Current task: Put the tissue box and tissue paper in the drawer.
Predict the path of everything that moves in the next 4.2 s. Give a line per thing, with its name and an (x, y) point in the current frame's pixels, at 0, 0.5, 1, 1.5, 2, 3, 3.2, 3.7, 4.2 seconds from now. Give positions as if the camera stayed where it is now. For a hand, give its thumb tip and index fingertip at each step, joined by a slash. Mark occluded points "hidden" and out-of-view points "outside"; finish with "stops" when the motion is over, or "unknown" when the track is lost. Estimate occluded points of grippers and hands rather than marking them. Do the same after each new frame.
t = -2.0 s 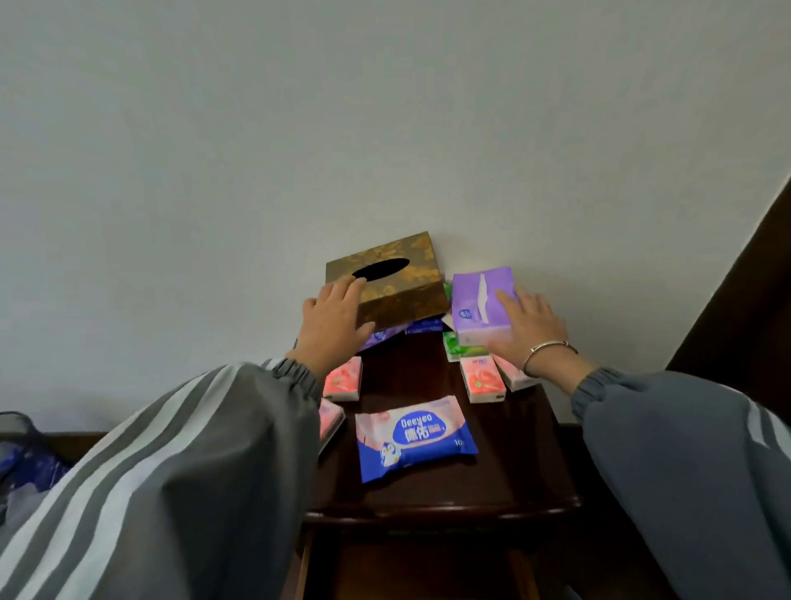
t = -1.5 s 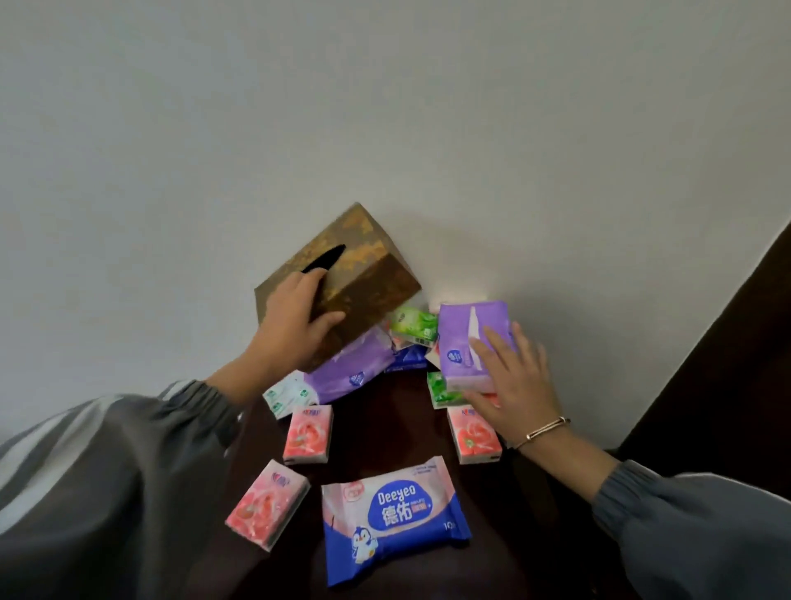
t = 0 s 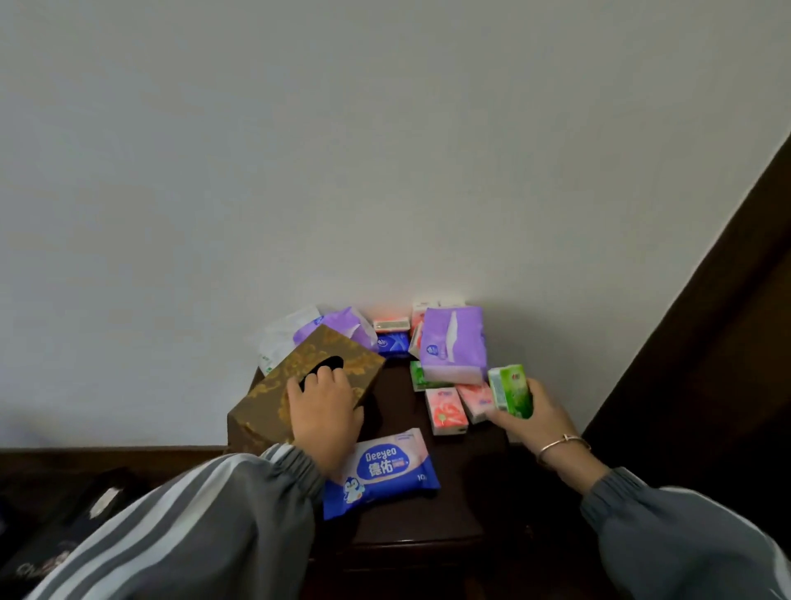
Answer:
light green pocket tissue pack: (510, 390) (523, 356) (485, 347) (474, 350) (476, 327) (319, 343) (305, 342) stops
dark green pocket tissue pack: (426, 377) (426, 377) (432, 376) (423, 365) (382, 340) (292, 348) (279, 349) stops
blue pocket tissue pack: (392, 345) (392, 345) (392, 345) (392, 345) (392, 345) (394, 346) (386, 349) (393, 361) (393, 365)
left hand: (364, 398)/(343, 378) (409, 376)/(399, 348) (431, 391)/(420, 368) (436, 368)/(409, 351) (391, 364)/(367, 333) (325, 336)/(300, 325) (309, 335)/(287, 325) stops
right hand: (485, 415)/(506, 390) (497, 375)/(520, 364) (471, 368)/(483, 348) (460, 370)/(470, 347) (454, 348)/(466, 327) (395, 353)/(387, 336) (395, 358)/(385, 348) (390, 370)/(383, 348) (381, 373)/(390, 352)

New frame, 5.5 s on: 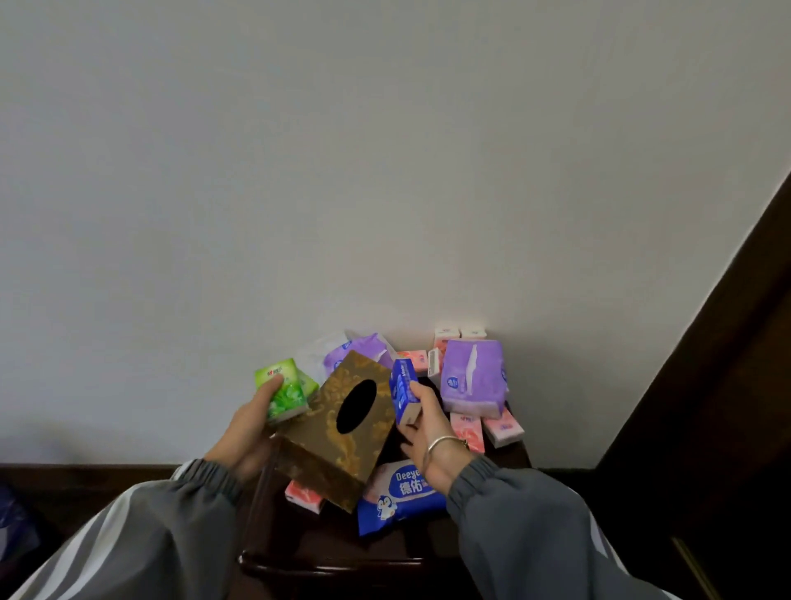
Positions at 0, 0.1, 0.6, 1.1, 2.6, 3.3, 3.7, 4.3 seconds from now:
brown and gold tissue box: (339, 429) (340, 430) (431, 435) stops
light green pocket tissue pack: (281, 388) (289, 392) (386, 403) (327, 413) outside outside outside outside
dark green pocket tissue pack: (307, 388) (315, 392) (413, 403) (350, 418) hidden hidden hidden hidden
blue pocket tissue pack: (404, 390) (402, 389) (458, 380) (465, 374) outside outside outside outside
pink pocket tissue pack: (304, 496) (304, 496) (304, 496) hidden (272, 571) outside outside outside
left hand: (284, 380)/(305, 393) (288, 381)/(313, 391) (388, 393)/(406, 396) (334, 404)/(339, 407) outside/(220, 591) outside outside outside
right hand: (404, 385)/(390, 397) (398, 386)/(387, 393) (462, 376)/(458, 403) (462, 382)/(470, 379) (295, 557)/(306, 503) outside outside outside

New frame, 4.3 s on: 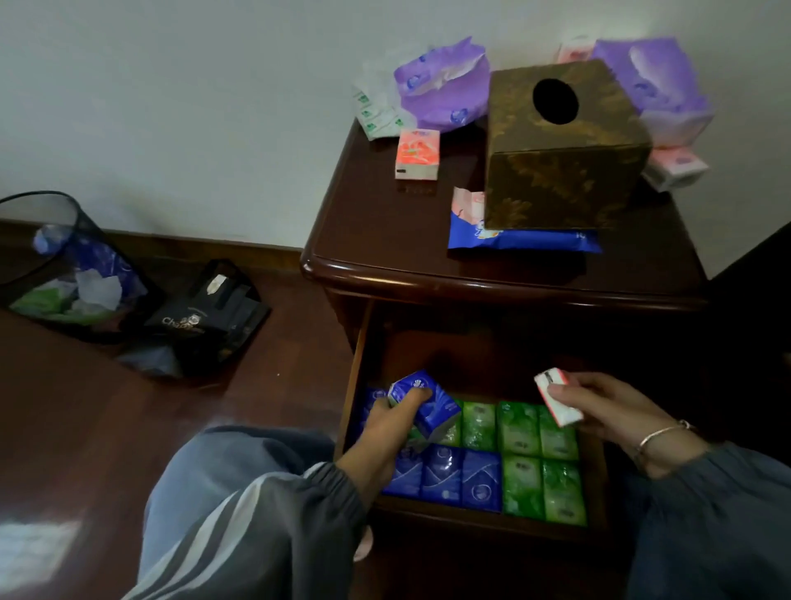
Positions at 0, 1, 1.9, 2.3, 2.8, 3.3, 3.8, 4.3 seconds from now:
blue pocket tissue pack: (424, 402) (442, 397) (440, 405) (411, 410) (414, 416) (420, 412) stops
pink pocket tissue pack: (559, 396) (593, 394) (590, 395) (584, 396) (577, 402) (504, 437) (605, 342) (776, 316)
left hand: (433, 393)/(421, 400) (450, 395)/(449, 399) (440, 394)/(435, 392) (417, 399)/(411, 383) (412, 407)/(410, 377) (482, 444)/(481, 424) (447, 221)/(448, 218) (449, 152)/(424, 154)
right hand: (546, 390)/(549, 380) (586, 382)/(593, 380) (583, 384)/(588, 382) (577, 385)/(580, 382) (562, 396)/(575, 382) (481, 475)/(487, 394) (618, 344)/(612, 309) outside/(782, 281)

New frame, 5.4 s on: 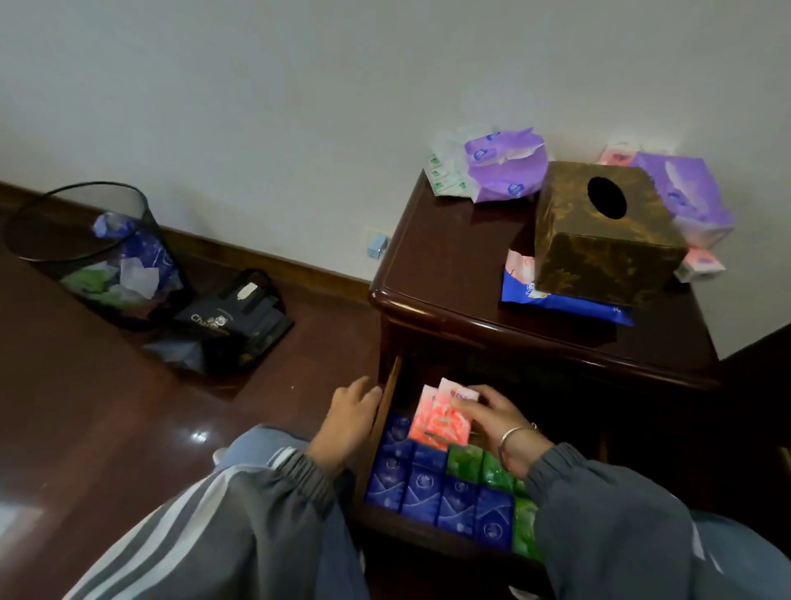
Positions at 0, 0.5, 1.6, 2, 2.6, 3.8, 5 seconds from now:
brown and gold tissue box: (606, 231) (606, 231) (593, 233) (578, 232) (503, 383) (482, 420) (472, 404)
pink pocket tissue pack: (452, 412) (411, 427) outside outside (729, 531) (547, 492) (535, 479)
pink pocket tissue pack: (425, 417) hidden (406, 443) (406, 443) (406, 443) hidden hidden
left hand: (381, 389)/(379, 386) (376, 432)/(389, 422) (592, 224)/(525, 231) (612, 200)/(550, 213) (494, 346)/(523, 298) (439, 403)/(425, 398) (422, 418)/(419, 371)
right hand: (448, 402)/(452, 396) (409, 413)/(420, 407) outside outside (670, 431)/(612, 440) (530, 436)/(524, 451) (515, 431)/(525, 406)

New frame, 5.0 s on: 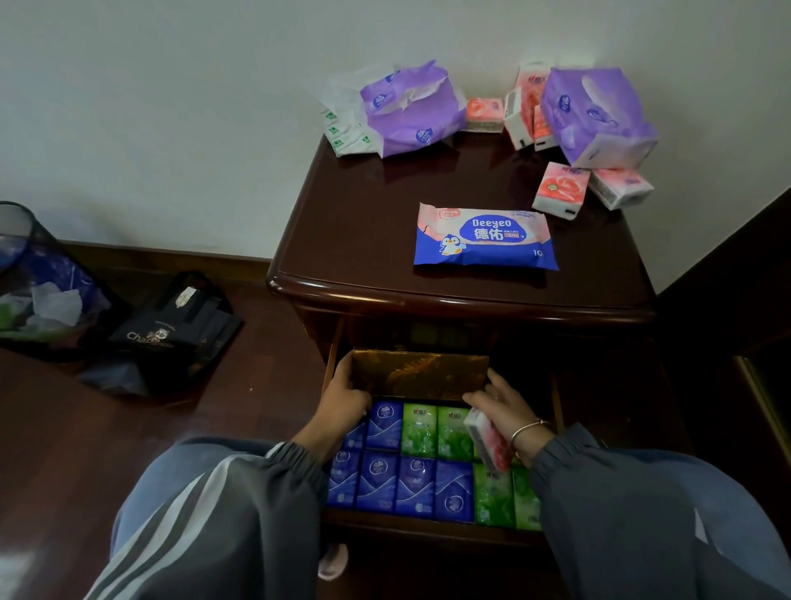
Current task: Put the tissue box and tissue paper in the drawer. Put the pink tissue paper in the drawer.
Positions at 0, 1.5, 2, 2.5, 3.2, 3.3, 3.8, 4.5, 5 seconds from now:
brown and gold tissue box: (419, 375) (405, 368) stops
pink pocket tissue pack: (488, 440) (490, 439) (477, 445) (503, 448) (687, 352) (675, 320) (587, 292) (662, 309) outside
crumpled purple tissue pack: (413, 109) (413, 109) (413, 109) (413, 109) (413, 109) (413, 109) (418, 100) (552, 204) (539, 513)
left hand: (364, 402)/(358, 351) (355, 442)/(358, 417) (361, 414)/(363, 363) (343, 411)/(361, 385) (373, 243)/(396, 230) (388, 202)/(402, 191) (406, 155)/(406, 125) (476, 178)/(474, 187) (469, 445)/(475, 435)
right hand: (462, 396)/(472, 367) (458, 398)/(471, 370) (451, 406)/(460, 389) (482, 394)/(481, 410) (701, 270)/(698, 329) (681, 241)/(689, 299) (595, 221)/(594, 255) (655, 193)/(583, 241) (575, 537)/(586, 546)

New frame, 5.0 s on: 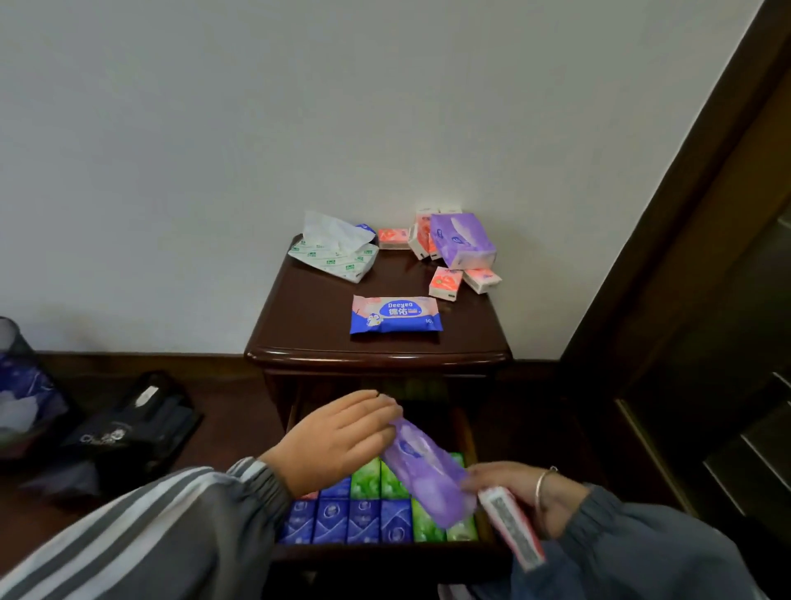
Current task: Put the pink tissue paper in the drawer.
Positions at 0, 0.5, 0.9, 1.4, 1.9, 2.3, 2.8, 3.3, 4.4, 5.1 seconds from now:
pink pocket tissue pack: (512, 527) (486, 520) (453, 471) (473, 479) (483, 418) (576, 479) (480, 508) (515, 512) (473, 327) (425, 266)
pink pocket tissue pack: (445, 283) (445, 283) (445, 283) (445, 283) (445, 283) (445, 283) (445, 283) (445, 283) (451, 285) (409, 278)
crumpled purple tissue pack: (426, 470) (445, 459) (428, 429) (424, 425) (424, 425) hidden hidden hidden hidden hidden
dark wooden drawer: hidden hidden hidden hidden (394, 391) (393, 447) (385, 469) (403, 495) stops
left hand: (379, 428)/(386, 427) (280, 489)/(268, 492) (282, 492)/(280, 482) (283, 489)/(283, 481) (293, 392)/(278, 366) (227, 451)/(236, 448) (340, 454)/(336, 477) (334, 492)/(318, 522) (457, 288)/(437, 281) (429, 249)/(442, 263)
right hand: (457, 495)/(464, 499) (468, 506)/(479, 505) (447, 445)/(449, 449) (453, 444)/(457, 451) (477, 385)/(487, 377) (529, 454)/(521, 435) (444, 461)/(447, 472) (464, 443)/(474, 482) (465, 317)/(482, 313) (429, 251)/(421, 251)

